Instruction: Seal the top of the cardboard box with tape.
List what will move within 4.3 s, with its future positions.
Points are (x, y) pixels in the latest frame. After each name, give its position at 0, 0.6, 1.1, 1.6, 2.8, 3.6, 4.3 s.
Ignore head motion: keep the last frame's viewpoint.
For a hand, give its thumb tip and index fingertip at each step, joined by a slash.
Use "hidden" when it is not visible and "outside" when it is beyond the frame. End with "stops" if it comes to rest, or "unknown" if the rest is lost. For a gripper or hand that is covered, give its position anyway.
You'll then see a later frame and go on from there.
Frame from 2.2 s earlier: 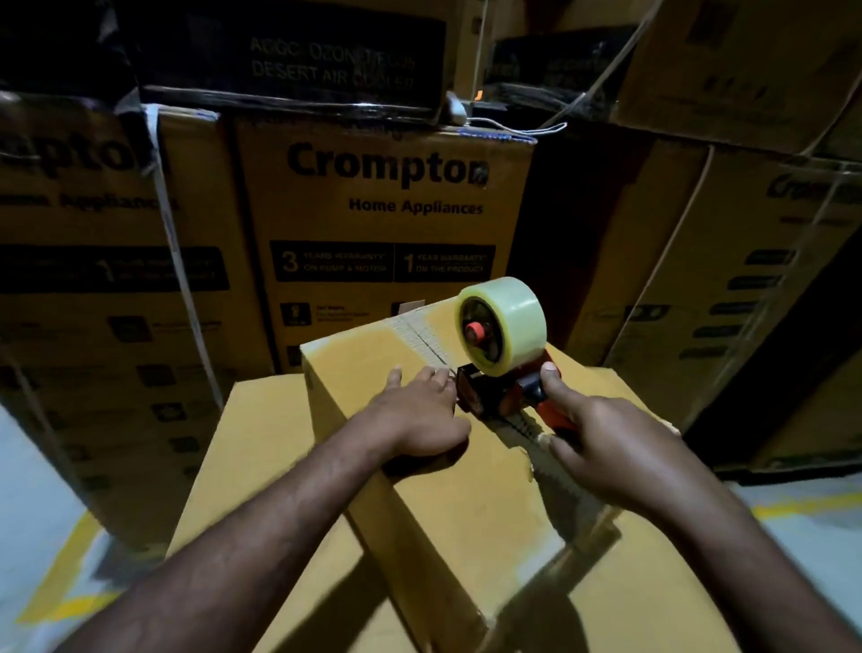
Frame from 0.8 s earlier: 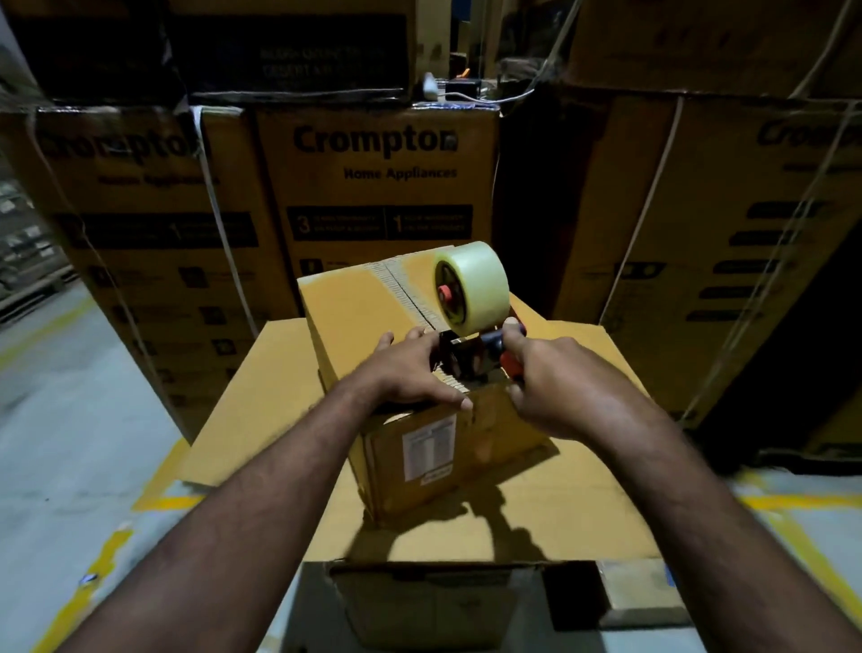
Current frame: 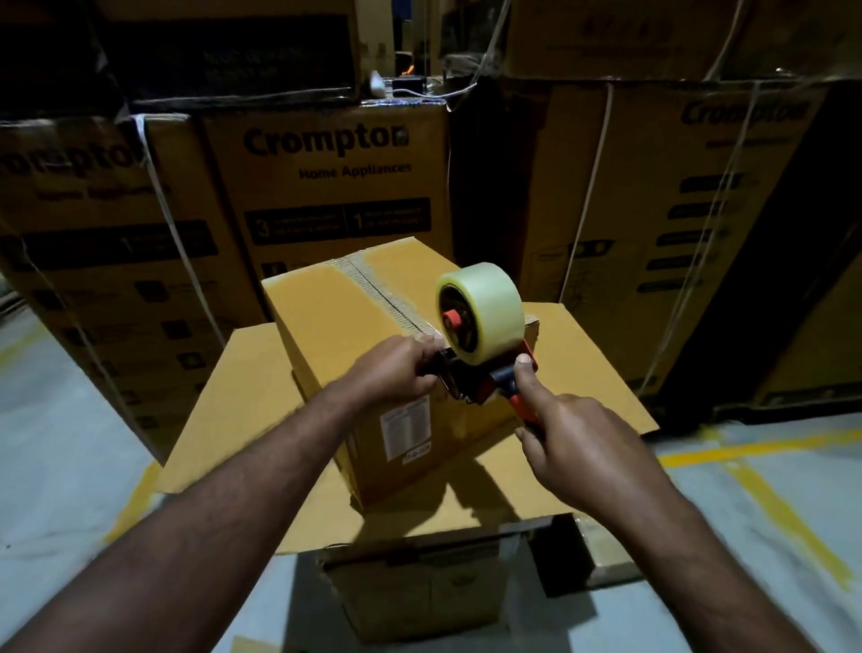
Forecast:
red-handled tape dispenser with clear tape roll: (486, 347) (491, 374) (501, 384) (502, 426) (479, 433) (554, 408) (587, 377)
small cardboard box with white label: (391, 357) (389, 355) (390, 356) (391, 354) (394, 339) (387, 348) (390, 340)
left hand: (433, 375)/(443, 360) (431, 382)/(458, 356) (459, 366)/(457, 330) (465, 399)/(447, 327) (433, 401)/(419, 329) (454, 362)/(447, 318) (452, 364)/(453, 324)
right hand: (514, 419)/(525, 336) (514, 448)/(532, 369) (523, 464)/(557, 391) (529, 514)/(560, 435) (479, 508)/(509, 447) (537, 466)/(576, 423) (578, 407)/(592, 385)

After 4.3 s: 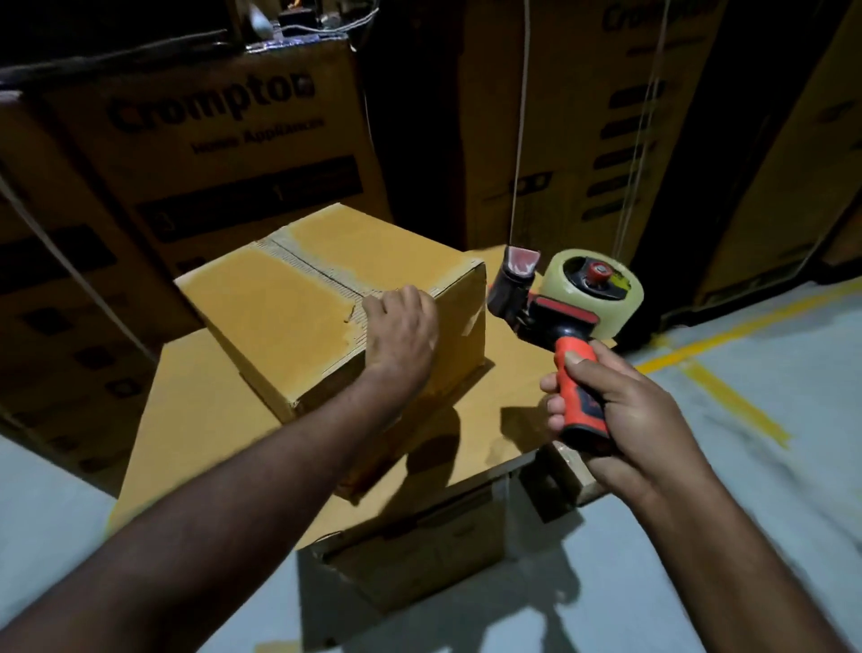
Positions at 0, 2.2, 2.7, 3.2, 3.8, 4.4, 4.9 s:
red-handled tape dispenser with clear tape roll: (566, 323) hidden hidden (476, 146) (410, 109) (374, 128) (271, 242)
small cardboard box with white label: (343, 323) (404, 298) (413, 300) (392, 298) stops
left hand: (417, 335)/(409, 292) (459, 198)/(455, 180) (459, 186)/(448, 205) (401, 150)/(419, 181) (344, 128)/(411, 171) (352, 208)/(363, 217) (248, 286)/(253, 287)

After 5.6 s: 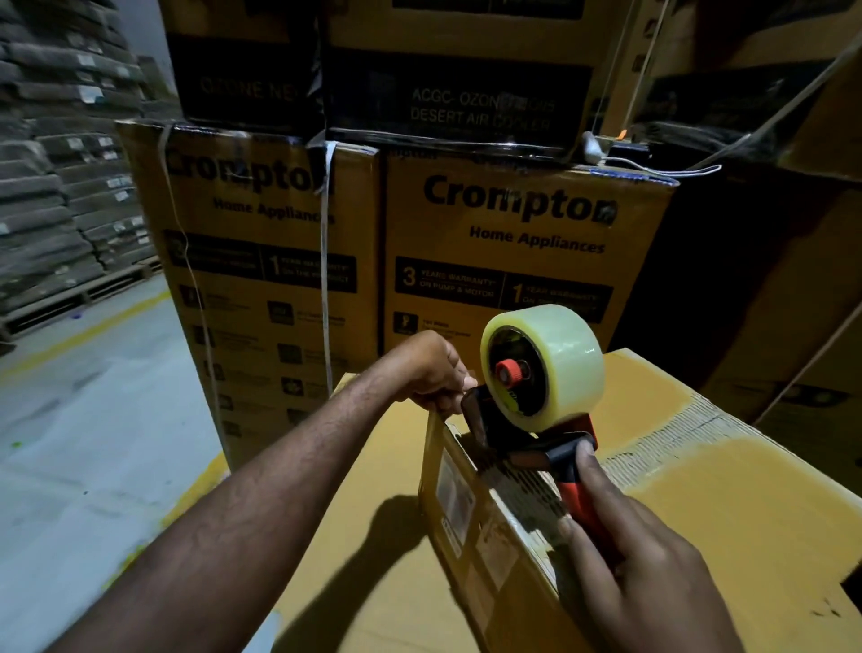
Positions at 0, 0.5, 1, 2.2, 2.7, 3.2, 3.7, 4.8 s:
red-handled tape dispenser with clear tape roll: (539, 420) (539, 430) (553, 440) (521, 424) (543, 449) (609, 520) (721, 648) (665, 544)
small cardboard box with white label: (640, 505) (640, 505) (640, 505) (618, 529) (623, 530) (643, 545) (643, 569) (667, 546)
left hand: (471, 378)/(469, 384) (447, 383)/(442, 387) (458, 389)/(453, 391) (468, 389)/(466, 396) (463, 388)/(453, 394) (527, 471)/(514, 422) (517, 442)/(501, 407) (590, 605)/(528, 491)
right hand: (555, 536)/(578, 435) (561, 555)/(580, 447) (509, 544)/(509, 428) (555, 531)/(572, 430) (594, 555)/(592, 443) outside/(666, 513) outside/(789, 626) outside/(701, 532)

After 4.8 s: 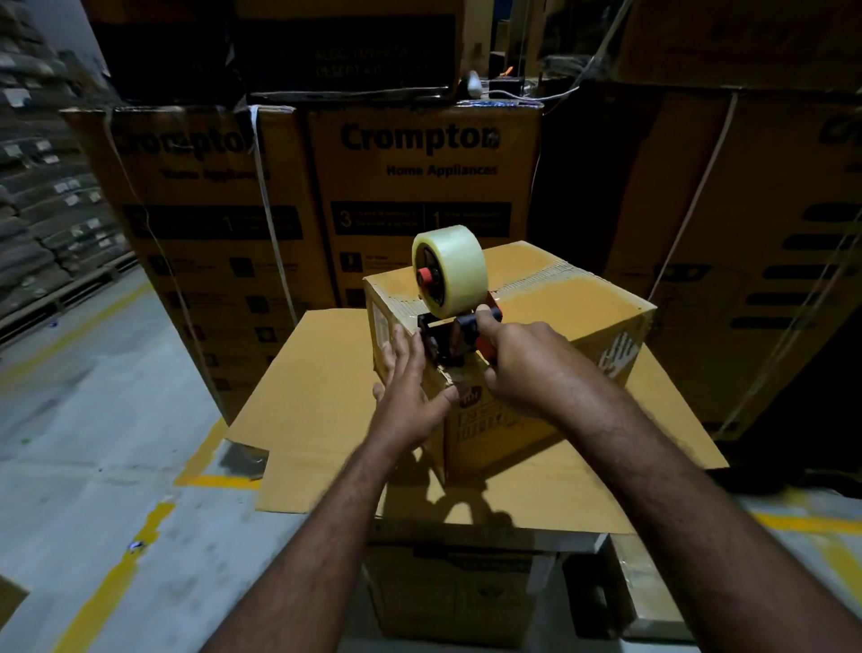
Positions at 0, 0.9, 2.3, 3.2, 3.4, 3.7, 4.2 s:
red-handled tape dispenser with clear tape roll: (454, 302) (479, 343) (500, 399) (492, 392) (500, 419) (555, 434) (586, 432)
small cardboard box with white label: (505, 343) (508, 355) (486, 349) (475, 338) stops
left hand: (458, 386)/(415, 326) (454, 395)/(452, 347) (464, 422)/(482, 381) (458, 388)/(473, 373) (464, 406)/(476, 361) (474, 380)/(480, 368) (489, 405)/(481, 358)
right hand: (480, 371)/(479, 297) (514, 415)/(518, 328) (521, 491)/(549, 404) (498, 478)/(524, 406) (494, 498)/(526, 436) (560, 506)/(590, 441) (585, 514)/(618, 444)

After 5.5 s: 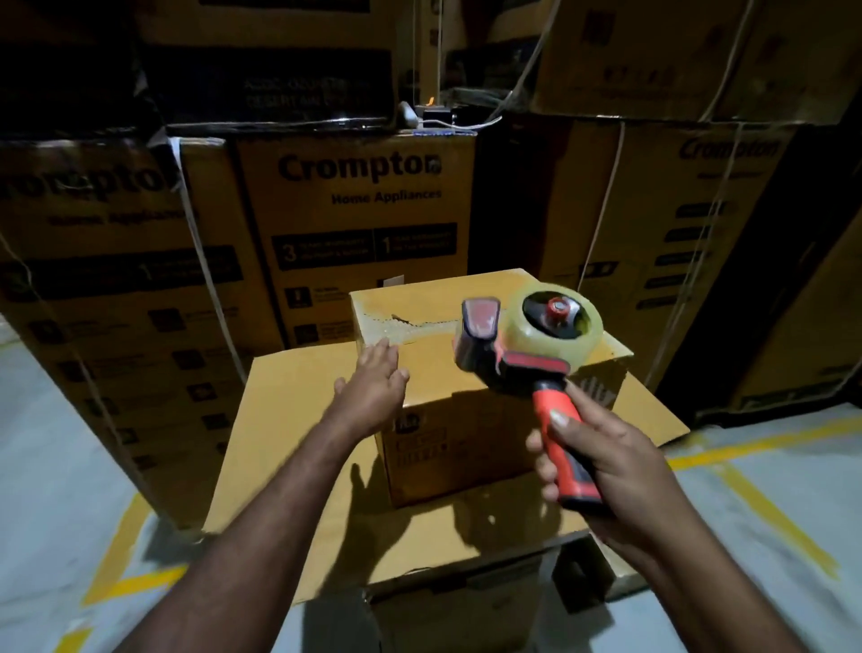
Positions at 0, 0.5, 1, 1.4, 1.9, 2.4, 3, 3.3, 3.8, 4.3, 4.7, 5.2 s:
red-handled tape dispenser with clear tape roll: (539, 364) (459, 288) (452, 293) (442, 289) (442, 291) (438, 294) (521, 284) (631, 265) (646, 248) (634, 235) (628, 223) (602, 245)
small cardboard box with white label: (478, 384) (497, 377) (498, 371) (498, 371) (503, 371) (490, 373) stops
left hand: (404, 367)/(394, 341) (407, 353)/(400, 349) (369, 292)/(346, 281) (358, 284)/(367, 301) (406, 369)/(367, 339) (415, 424)/(394, 373) (434, 250)/(462, 282) (539, 270)/(563, 303) (561, 242)/(586, 266) (557, 269)/(570, 264) (560, 258)/(565, 262) (541, 269)/(550, 263)
right hand: (552, 423)/(556, 363) (449, 319)/(461, 299) (445, 325)/(467, 299) (430, 327)/(458, 293) (432, 332)/(459, 297) (431, 335)/(456, 300) (517, 340)/(540, 292) (619, 340)/(650, 290) (634, 323)/(664, 280) (624, 296)/(648, 254) (618, 281)/(649, 240) (612, 312)/(626, 259)

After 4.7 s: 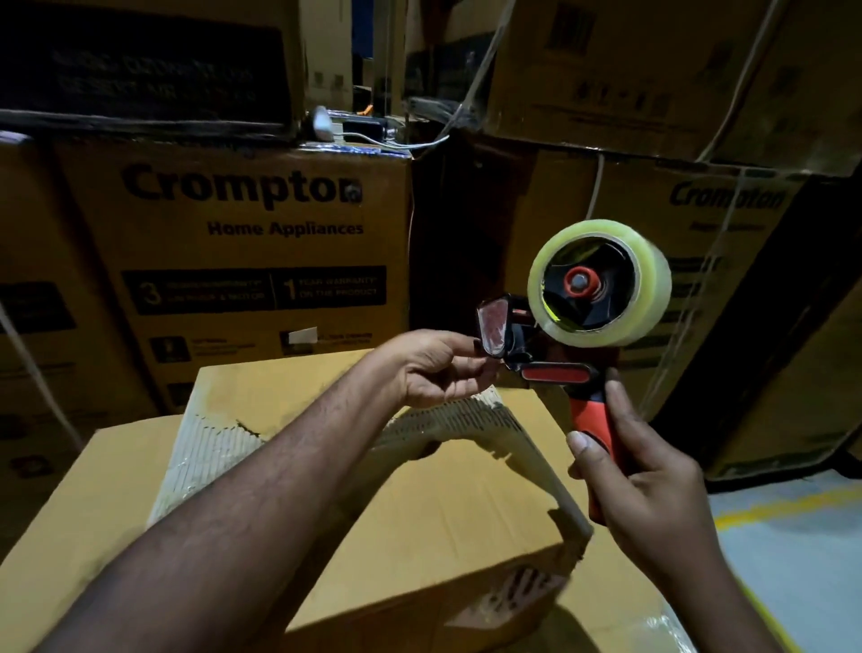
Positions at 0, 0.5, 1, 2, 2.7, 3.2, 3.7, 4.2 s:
red-handled tape dispenser with clear tape roll: (582, 339) (548, 350) (523, 349) (495, 355) (484, 350) (488, 353) (496, 367) (509, 393)
left hand: (491, 353)/(498, 360) (466, 363)/(479, 355) (465, 330)/(473, 325) (450, 317)/(457, 312) (447, 335)/(457, 325) (461, 337)/(449, 348) (462, 335)/(448, 352) (474, 394)/(499, 372)
right hand: (562, 436)/(615, 381) (557, 461)/(581, 382) (523, 445)/(553, 363) (494, 462)/(522, 388) (481, 425)/(515, 362) (490, 421)/(524, 360) (518, 438)/(526, 357) (525, 478)/(542, 390)

